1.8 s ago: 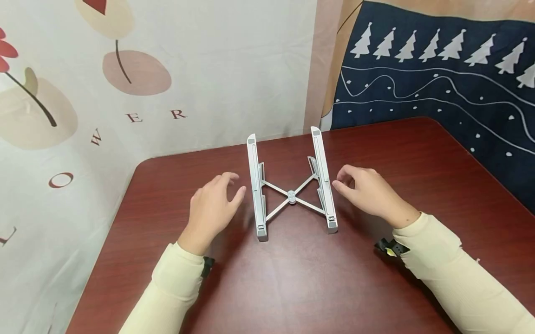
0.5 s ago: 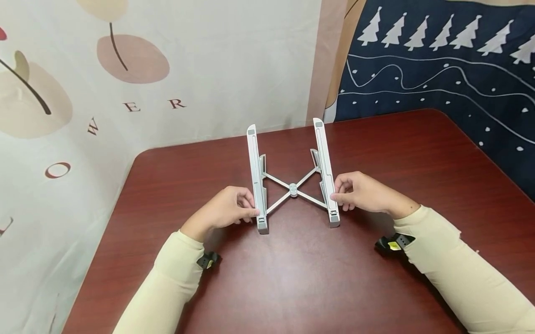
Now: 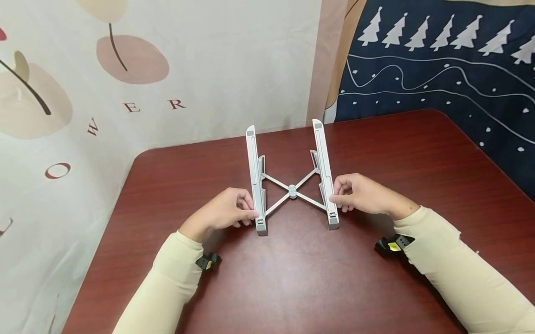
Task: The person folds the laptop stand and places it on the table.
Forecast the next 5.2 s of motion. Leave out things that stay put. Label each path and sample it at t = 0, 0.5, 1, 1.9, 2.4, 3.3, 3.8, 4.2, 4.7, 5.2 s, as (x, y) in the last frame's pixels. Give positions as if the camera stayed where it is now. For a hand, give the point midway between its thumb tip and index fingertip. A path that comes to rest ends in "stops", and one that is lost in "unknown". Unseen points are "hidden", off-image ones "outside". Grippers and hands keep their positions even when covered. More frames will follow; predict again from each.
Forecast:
left hand: (247, 214) (248, 217) (248, 218) (250, 218) (251, 219) (252, 220) (253, 220) (254, 221) stops
right hand: (327, 200) (327, 202) (327, 202) (325, 203) (324, 204) (321, 206) (319, 206) (318, 207) stops

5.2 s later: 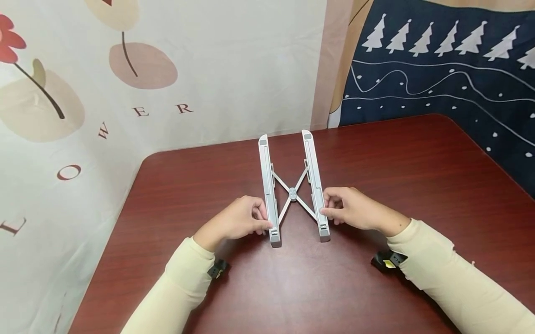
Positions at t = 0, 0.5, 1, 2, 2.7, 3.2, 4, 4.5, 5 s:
right hand: (318, 212) (316, 213) (314, 214) (313, 215) (311, 216) (308, 217) (304, 218) stops

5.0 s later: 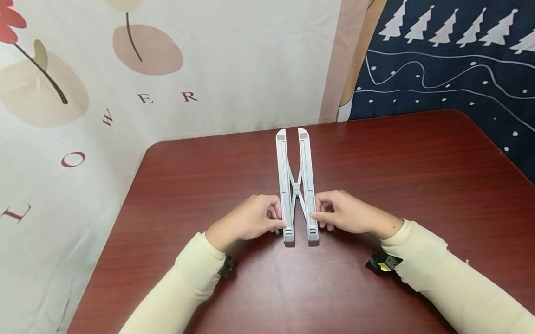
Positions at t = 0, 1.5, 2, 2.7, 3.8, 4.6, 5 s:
right hand: (309, 218) (306, 222) (305, 222) (304, 224) stops

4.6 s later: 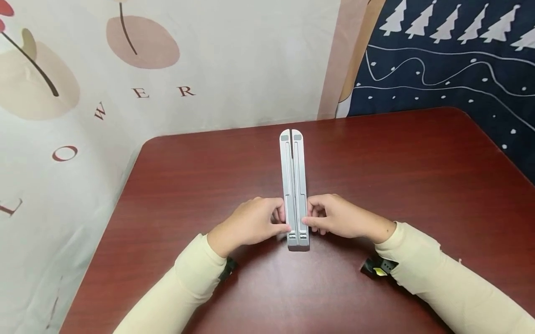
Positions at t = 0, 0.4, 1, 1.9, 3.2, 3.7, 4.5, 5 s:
silver folding laptop stand: (295, 190) (295, 190) (296, 191) (296, 190) (297, 190) (295, 190) (283, 185) (279, 181)
left hand: (279, 228) (279, 228) (279, 228) (279, 228) (282, 224) (279, 221) (259, 209) (254, 201)
right hand: (301, 223) (300, 223) (307, 173) (286, 129) (288, 133) (290, 134) (300, 133) (298, 129)

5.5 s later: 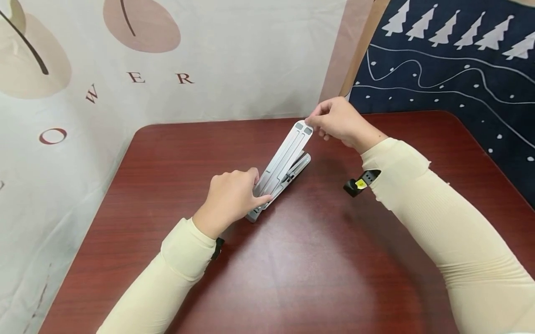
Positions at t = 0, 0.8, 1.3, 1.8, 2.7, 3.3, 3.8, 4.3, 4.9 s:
silver folding laptop stand: (281, 174) (286, 176) (286, 176) (286, 176) (286, 175) (287, 178) (291, 180) stops
right hand: (302, 124) (310, 128) (314, 147) (310, 161) (309, 167) (314, 170) (320, 176) (324, 183) (328, 196)

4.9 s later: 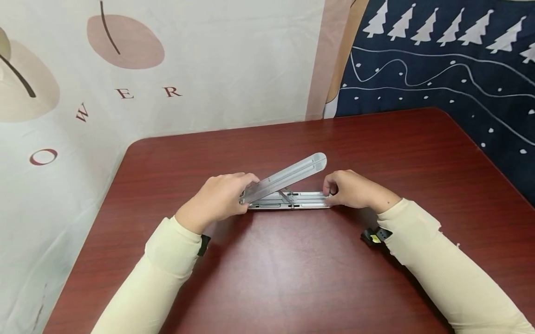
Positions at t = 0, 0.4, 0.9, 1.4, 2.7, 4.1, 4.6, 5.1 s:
silver folding laptop stand: (285, 187) (285, 188) (285, 191) (285, 194) (282, 198) (284, 201) stops
left hand: (243, 194) (245, 188) (245, 184) (249, 177) (236, 176) (255, 167) (259, 165) (260, 166)
right hand: (320, 200) (320, 209) (314, 215) (307, 219) (298, 225) (291, 233) stops

